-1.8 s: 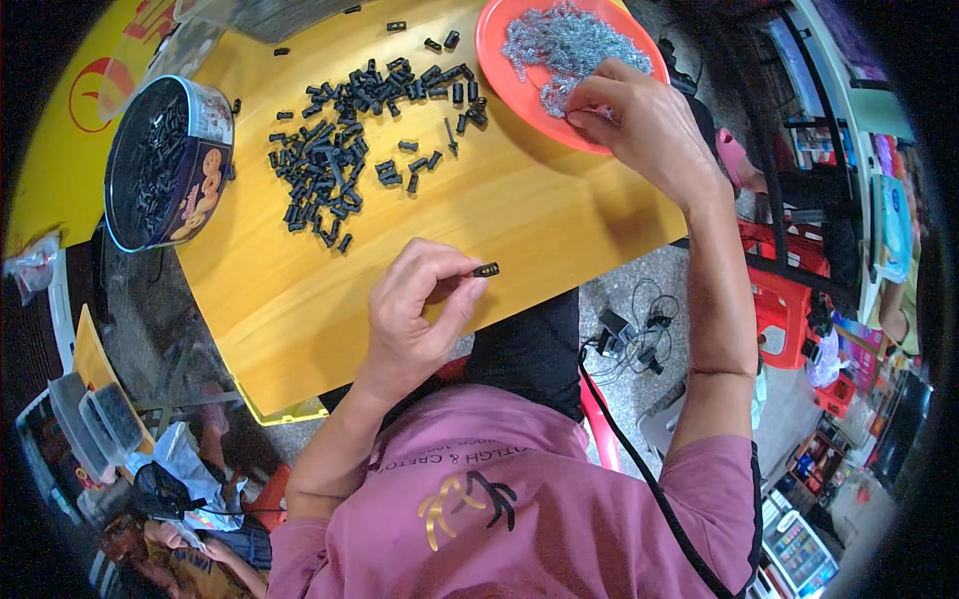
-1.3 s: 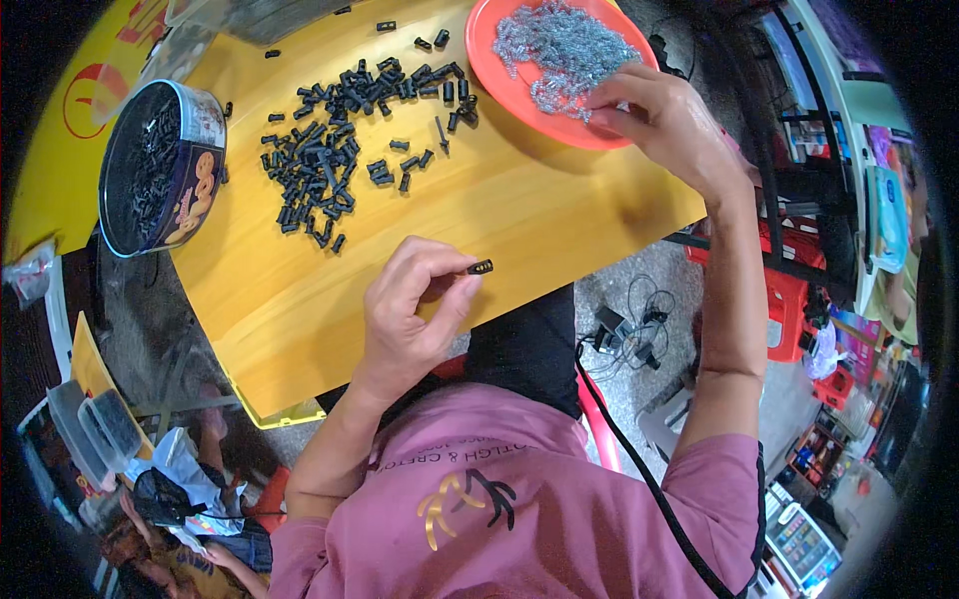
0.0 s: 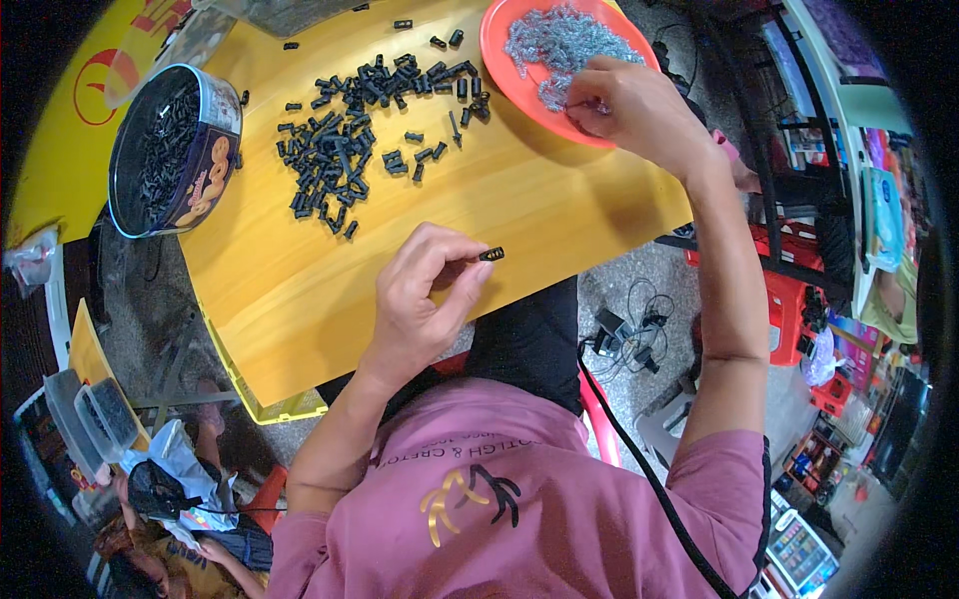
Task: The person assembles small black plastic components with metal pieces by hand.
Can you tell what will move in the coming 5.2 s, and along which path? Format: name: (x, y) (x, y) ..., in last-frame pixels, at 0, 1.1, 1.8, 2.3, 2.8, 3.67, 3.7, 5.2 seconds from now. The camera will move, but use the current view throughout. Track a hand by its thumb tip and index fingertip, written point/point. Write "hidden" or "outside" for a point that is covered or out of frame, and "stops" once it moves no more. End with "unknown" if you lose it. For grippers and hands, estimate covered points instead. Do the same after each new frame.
black plastic housing: hidden (491, 249) (491, 245) (511, 246) (503, 223) (494, 272) (494, 273) (389, 285)
small metal spring: hidden (610, 56) (570, 103) (603, 110) (613, 68) (510, 264) (509, 267) hidden
right hand: (584, 111)/(583, 98) (621, 61)/(602, 54) (587, 113)/(568, 87) (626, 104)/(602, 68) (628, 71)/(613, 58) (528, 262)/(512, 220) (525, 267)/(512, 226) (432, 120)/(433, 104)

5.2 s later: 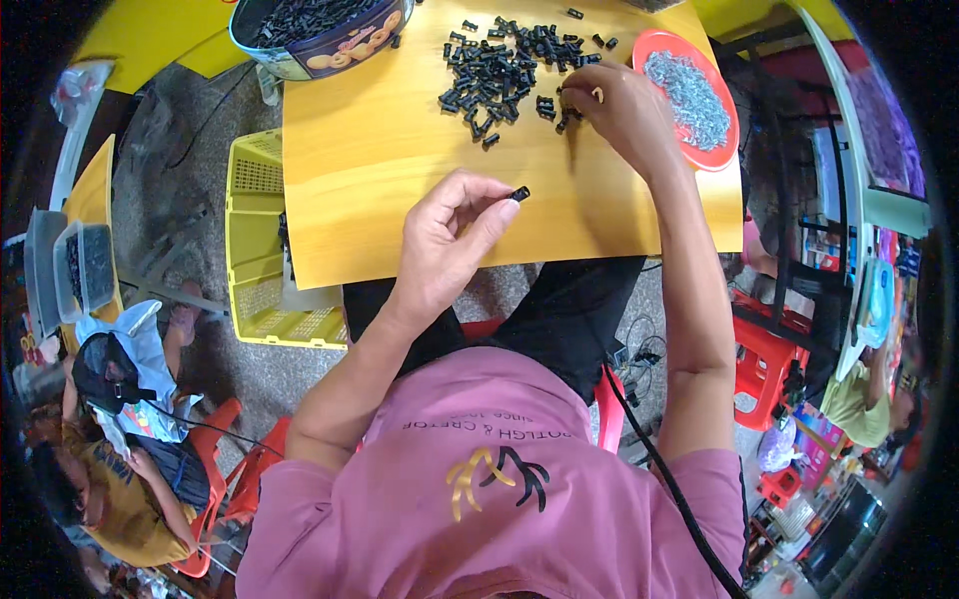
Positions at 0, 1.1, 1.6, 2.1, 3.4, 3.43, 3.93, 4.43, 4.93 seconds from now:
black plastic housing: (518, 195) (564, 207) (569, 205) (569, 218) (572, 223) (572, 222) (577, 215) (592, 250) (595, 278)
black plastic plunger: hidden (584, 207) (590, 208) (581, 220) (585, 226) (585, 226) (599, 218) (610, 253) (606, 284)
left hand: (510, 210)/(507, 197) (552, 223)/(545, 202) (548, 217)/(549, 199) (546, 224)/(553, 207) (562, 239)/(562, 212) (562, 241)/(563, 214) (565, 232)/(564, 211) (570, 258)/(597, 231) (573, 285)/(596, 269)
right hand: (576, 92)/(579, 82) (598, 204)/(583, 184) (600, 210)/(596, 185) (600, 223)/(590, 208) (584, 213)/(590, 215) (583, 214)/(590, 215) (601, 213)/(600, 205) (638, 230)/(551, 233) (634, 275)/(549, 236)

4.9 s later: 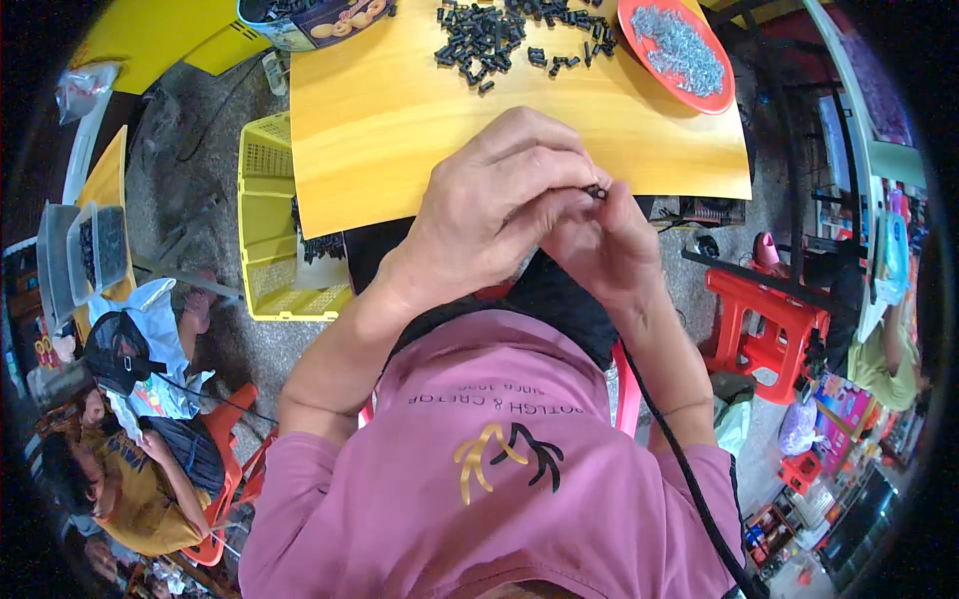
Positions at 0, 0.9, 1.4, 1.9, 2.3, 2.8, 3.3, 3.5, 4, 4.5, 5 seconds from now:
black plastic housing: (592, 192) (276, 212) hidden hidden hidden hidden hidden hidden hidden hidden hidden
left hand: (571, 202)/(590, 178) (274, 223)/(266, 208) (285, 184)/(273, 157) (476, 93)/(483, 69) (514, 110)/(519, 100) (517, 111)/(523, 99) (519, 112)/(524, 101) stops
right hand: (630, 183)/(544, 159) (594, 47)/(592, 43) (542, 16)/(555, 13) (567, 32)/(555, 32) (574, 40)/(571, 30) (525, 37)/(528, 29) (513, 39)/(513, 30) (528, 40)/(525, 31) (562, 37)/(564, 27) (525, 29)/(530, 21) (517, 35)/(520, 24)

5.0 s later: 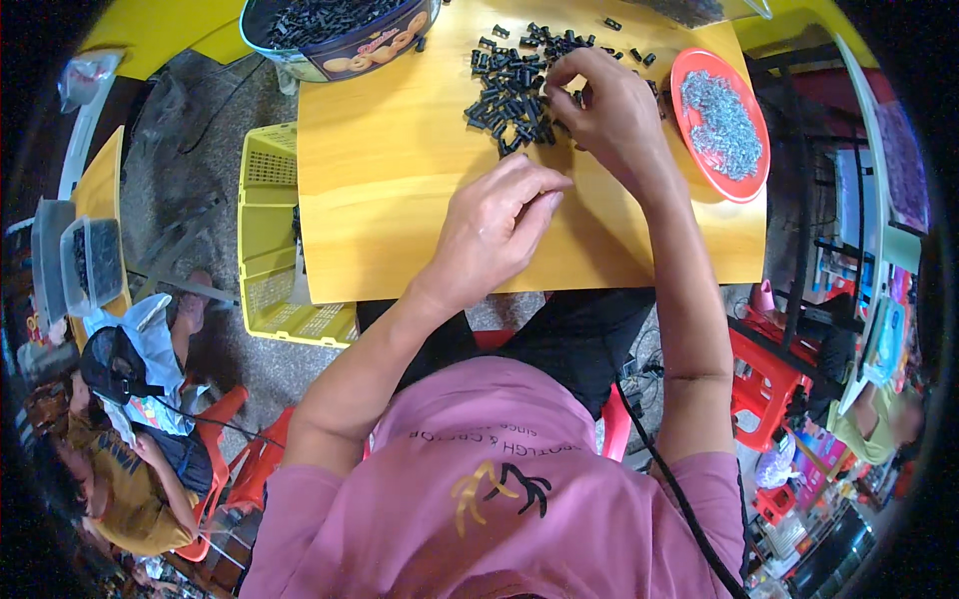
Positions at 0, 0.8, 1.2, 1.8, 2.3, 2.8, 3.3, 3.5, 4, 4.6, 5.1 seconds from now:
black plastic housing: hidden (577, 206) (606, 234) (602, 230) (604, 234) (607, 220) (639, 234) (636, 242) (584, 221) (552, 205) (582, 222)
small metal spring: hidden hidden hidden hidden hidden (746, 150) (666, 230) (650, 242) hidden hidden hidden
black plastic plunger: hidden (615, 136) (615, 136) (615, 136) (615, 136) (615, 136) (615, 136) (615, 136) (615, 136) (613, 141) (603, 221)
left hand: (549, 198)/(560, 186) (562, 224)/(566, 199) (597, 243)/(600, 230) (592, 239)/(594, 228) (592, 243)/(595, 233) (599, 231)/(599, 221) (626, 250)/(621, 228) (626, 263)/(616, 232) (576, 232)/(576, 218) (543, 215)/(542, 204) (566, 234)/(568, 216)
right hand: (557, 94)/(560, 79) (602, 210)/(585, 190) (622, 250)/(619, 231) (730, 174)/(732, 163) (734, 155)/(737, 146) (754, 160)/(744, 141) (691, 229)/(670, 208) (673, 244)/(652, 224) (591, 260)/(606, 217) (625, 149)/(631, 137) (618, 225)/(610, 200)

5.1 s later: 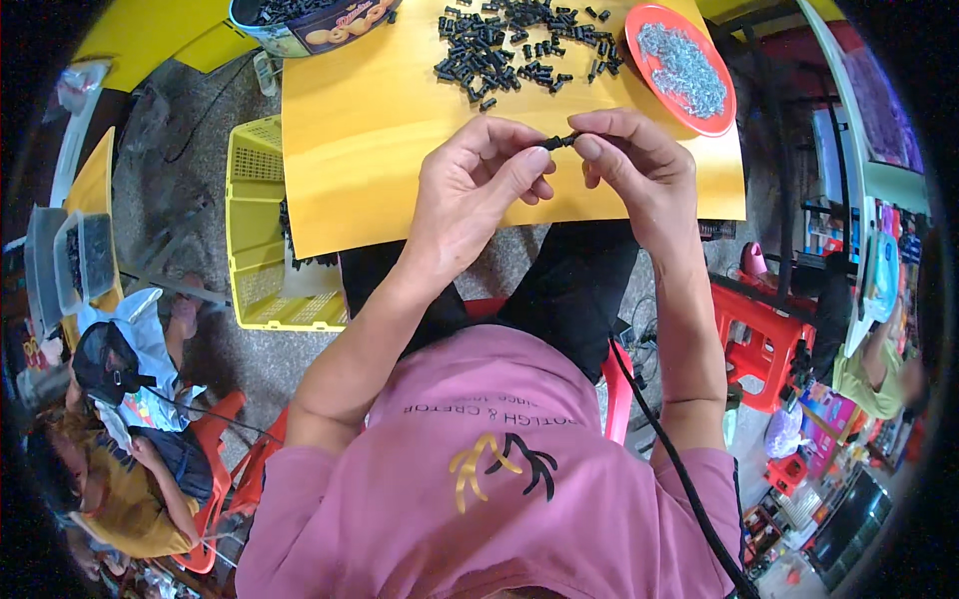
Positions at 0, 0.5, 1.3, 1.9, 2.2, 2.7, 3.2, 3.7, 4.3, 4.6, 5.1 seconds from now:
black plastic housing: (551, 144) (560, 160) (543, 154) (574, 179) (583, 189) (596, 212) (577, 198) (569, 203) (572, 202) (571, 215) (600, 224)
black plastic plunger: (571, 139) (576, 158) (586, 171) (593, 180) (601, 190) (598, 194) (595, 198) stops
left hand: (537, 154)/(537, 142) (545, 171)/(545, 158) (533, 162)/(534, 156) (557, 191)/(560, 169) (570, 201)/(579, 177) (585, 219)/(595, 199) (570, 212)/(577, 186) (551, 215)/(559, 189) (555, 214)/(558, 186) (571, 225)/(564, 195) (600, 201)/(573, 232)
right hand: (585, 142)/(575, 122) (584, 165)/(578, 144) (569, 152)/(558, 142) (615, 154)/(555, 192) (625, 167)/(571, 204) (630, 185)/(571, 194) (615, 177)/(553, 193) (604, 197)/(571, 209) (579, 214)/(595, 200) (574, 223)/(589, 213) (580, 235)/(613, 209)

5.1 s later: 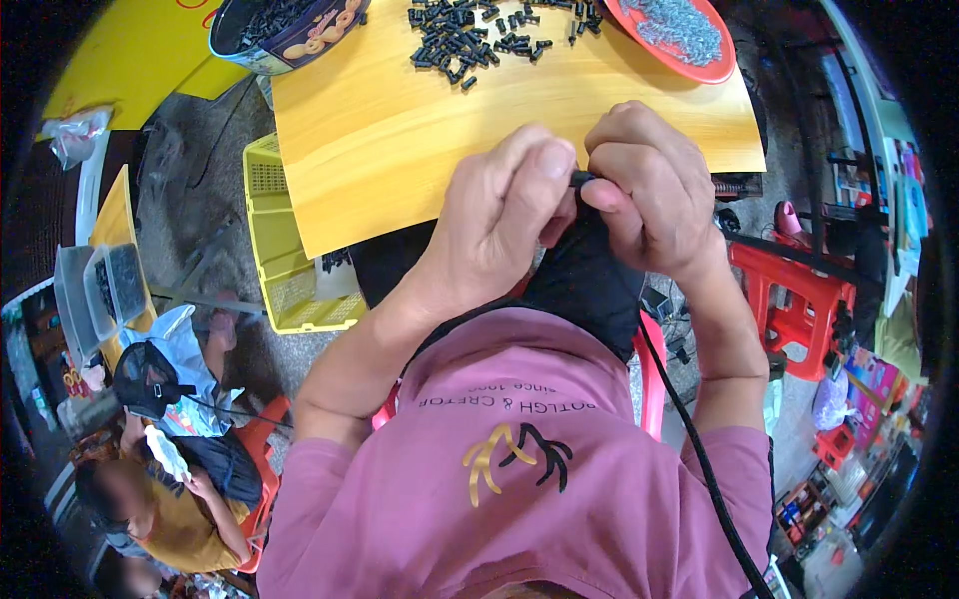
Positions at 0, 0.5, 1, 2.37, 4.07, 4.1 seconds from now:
black plastic housing: (580, 180) (549, 152) (554, 154) (581, 165) hidden hidden
left hand: (570, 153)/(556, 193) (535, 113)/(532, 186) (532, 115)/(533, 181) (557, 174)/(566, 153) (339, 164)/(334, 140) (356, 149)/(352, 123)
right hand: (562, 195)/(593, 162) (591, 164)/(580, 153) (582, 160)/(567, 149) (607, 151)/(560, 173) (498, 10)/(493, 8) (501, 9)/(493, 10)

